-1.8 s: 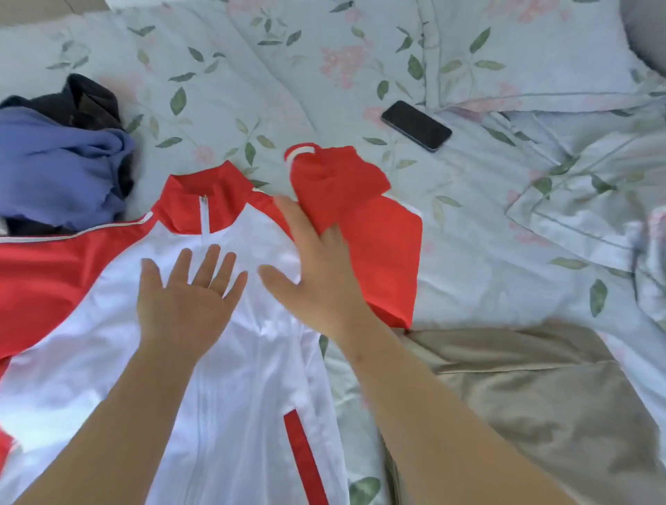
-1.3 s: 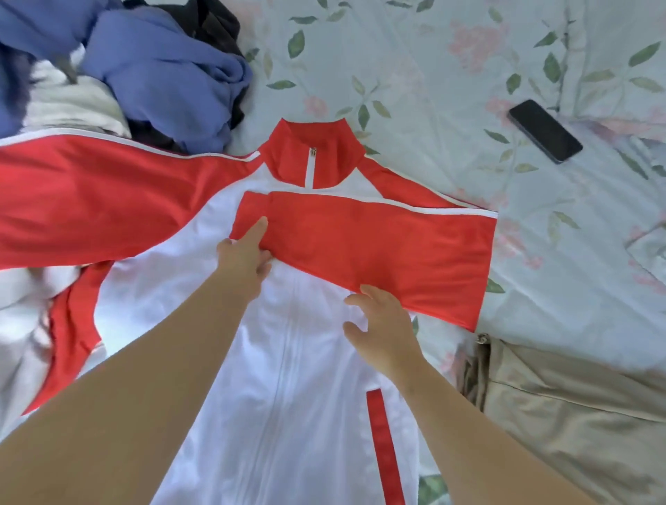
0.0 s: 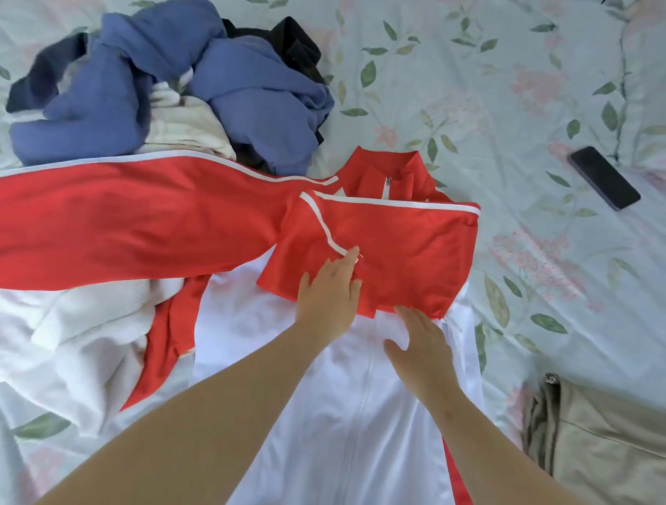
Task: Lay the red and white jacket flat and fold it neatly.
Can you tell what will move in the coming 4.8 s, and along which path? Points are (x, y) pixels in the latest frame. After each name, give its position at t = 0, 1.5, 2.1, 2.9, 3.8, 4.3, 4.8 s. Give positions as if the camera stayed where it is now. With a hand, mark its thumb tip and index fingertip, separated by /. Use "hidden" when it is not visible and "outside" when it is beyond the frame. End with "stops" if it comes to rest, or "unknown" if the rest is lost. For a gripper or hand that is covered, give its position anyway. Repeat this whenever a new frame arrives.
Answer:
red and white jacket: (359, 338) (284, 328) (357, 339) (380, 322) (350, 361) (350, 379) (355, 383)
left hand: (350, 273)/(353, 243) (177, 189)/(186, 111) (321, 293)/(317, 257) (368, 280)/(362, 250) (309, 445)/(297, 408) outside/(286, 454) (317, 471)/(314, 418)
right hand: (387, 337)/(396, 300) (352, 267)/(387, 255) (449, 274)/(446, 286) (542, 251)/(556, 251) (440, 463)/(456, 427) outside (477, 466)/(481, 436)

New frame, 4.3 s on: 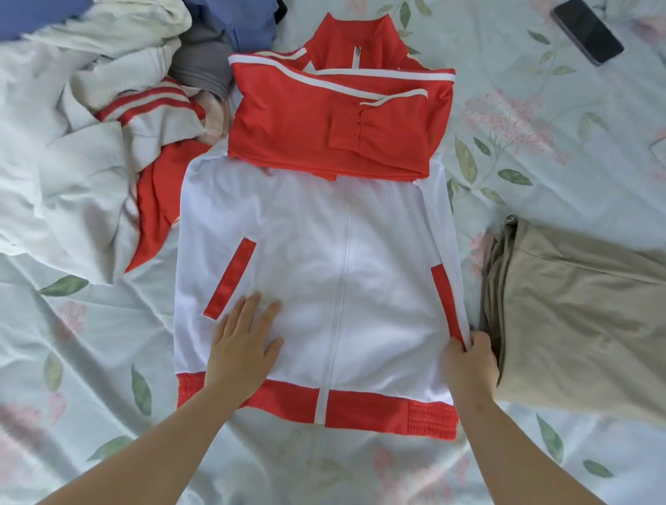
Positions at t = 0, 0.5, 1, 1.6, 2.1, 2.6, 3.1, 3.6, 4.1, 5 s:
red and white jacket: (328, 234) (330, 231) (334, 229) (353, 216) (341, 214) (344, 209) (343, 209) (345, 209) (342, 224) (339, 244)
left hand: (280, 336)/(276, 297) (302, 302)/(297, 264) (339, 222)/(335, 187) (298, 183)/(295, 158) (231, 146)/(238, 128) (243, 114)/(250, 117) (250, 61)/(245, 72) (300, 131)/(299, 105) (324, 260)/(321, 235) (243, 378)/(270, 374)
right hand: (460, 344)/(461, 339) (438, 287)/(443, 267) (432, 174)/(432, 159) (436, 177)/(435, 143) (461, 182)/(461, 166) (426, 140)/(420, 129) (375, 144)/(392, 123) (395, 139)/(389, 116) (379, 275)/(375, 254) (429, 423)/(393, 389)

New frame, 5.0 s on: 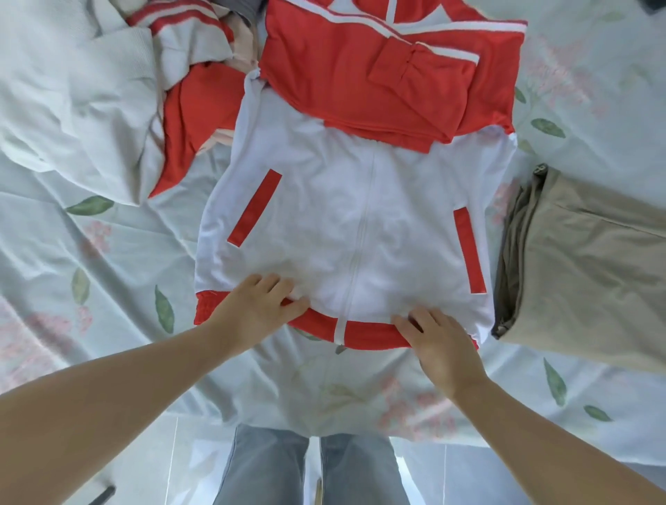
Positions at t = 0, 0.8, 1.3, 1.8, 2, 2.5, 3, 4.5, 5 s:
red and white jacket: (364, 182) (368, 231) (387, 256) (383, 176) (379, 178) (367, 197) (368, 168) (382, 180) (378, 188)
right hand: (438, 359)/(406, 326) (517, 389)/(523, 421) (467, 339)/(475, 304) (522, 93)/(509, 89) (488, 129)/(491, 85) (454, 145)/(471, 122) (478, 97)/(497, 66) (371, 219)/(372, 250) (365, 242)/(367, 251)

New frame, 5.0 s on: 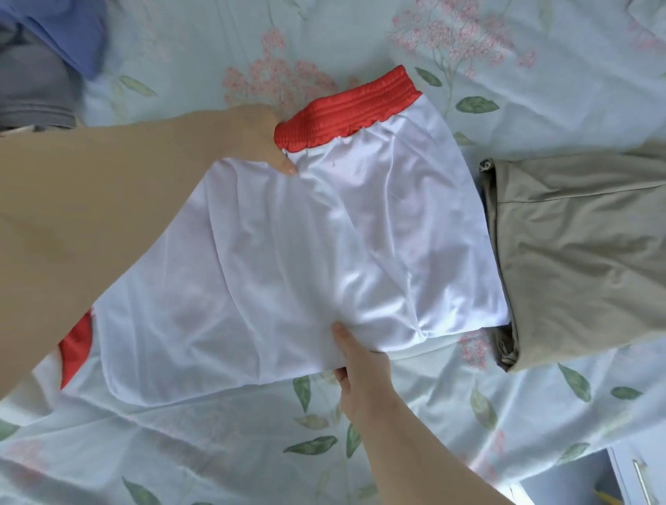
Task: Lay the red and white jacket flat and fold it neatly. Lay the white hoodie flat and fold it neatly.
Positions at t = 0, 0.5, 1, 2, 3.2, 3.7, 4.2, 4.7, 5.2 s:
red and white jacket: (317, 250) (316, 249) (313, 239) (342, 418) (575, 325) (622, 242) (588, 244) (592, 223) (592, 223)
right hand: (329, 327)/(335, 326) (422, 302)/(415, 286) (515, 294)/(505, 276) (443, 415)/(441, 409) outside outside outside outside/(651, 219) unknown

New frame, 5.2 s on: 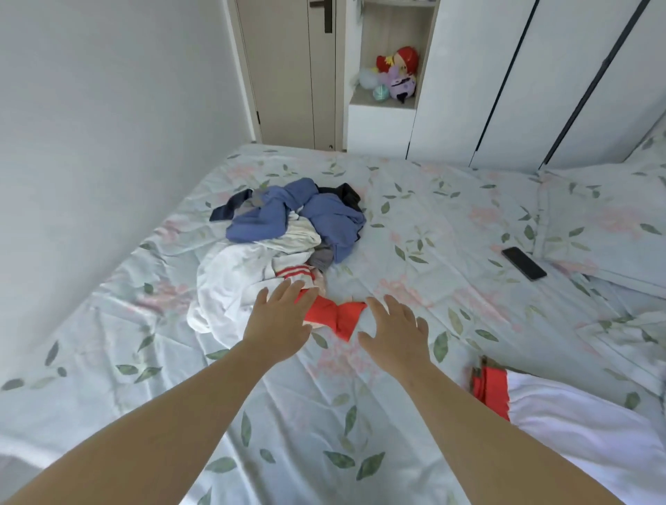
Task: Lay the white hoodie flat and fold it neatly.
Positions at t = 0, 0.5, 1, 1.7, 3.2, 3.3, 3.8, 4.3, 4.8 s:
white hoodie with red stripes: (239, 281) (239, 281) (239, 281) (242, 294) (277, 244) (292, 227) (345, 312) (362, 361) (313, 348)
left hand: (311, 319)/(316, 280) (253, 318)/(259, 283) (222, 311)/(239, 289) (262, 293)/(261, 292) (151, 13)/(170, 58) (156, 25)/(175, 71) (317, 212)/(294, 191) (348, 286)/(349, 283) (302, 207)/(314, 219)
right hand: (360, 326)/(367, 292) (307, 321)/(311, 291) (263, 314)/(274, 295) (278, 321)/(291, 309) (357, 142)/(342, 156) (368, 72)/(346, 79) (347, 211)/(356, 229) (348, 243)/(353, 265) (329, 297)/(330, 259)

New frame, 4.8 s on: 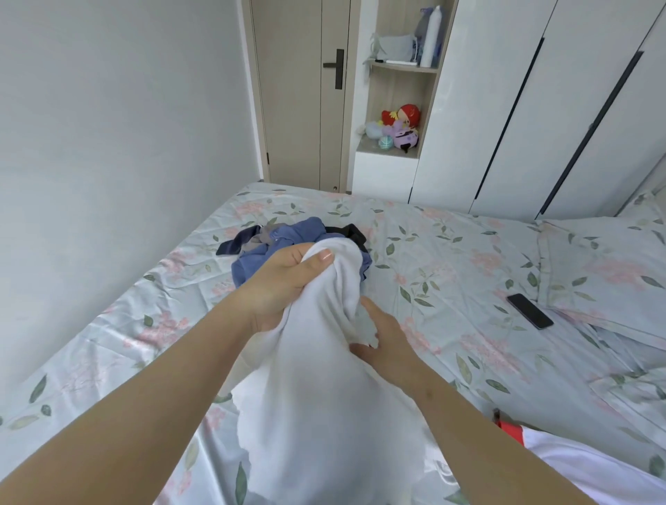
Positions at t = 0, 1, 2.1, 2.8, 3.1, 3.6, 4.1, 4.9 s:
white hoodie with red stripes: (328, 396) (364, 450) (367, 454) (345, 478) (375, 497) (392, 500) (398, 437) (434, 454)
left hand: (331, 251)/(342, 264) (323, 367)/(323, 384) (331, 431)/(328, 426) (321, 409)/(322, 400) (360, 432)/(337, 399) (393, 383)/(401, 374) (361, 291)/(372, 282) (429, 314)/(459, 291)
right hand: (346, 341)/(347, 302) (390, 481)/(382, 488) (388, 405)/(389, 407) (404, 459)/(394, 435) outside/(439, 478) (444, 489)/(430, 487) (468, 377)/(475, 374) (470, 338)/(476, 310)

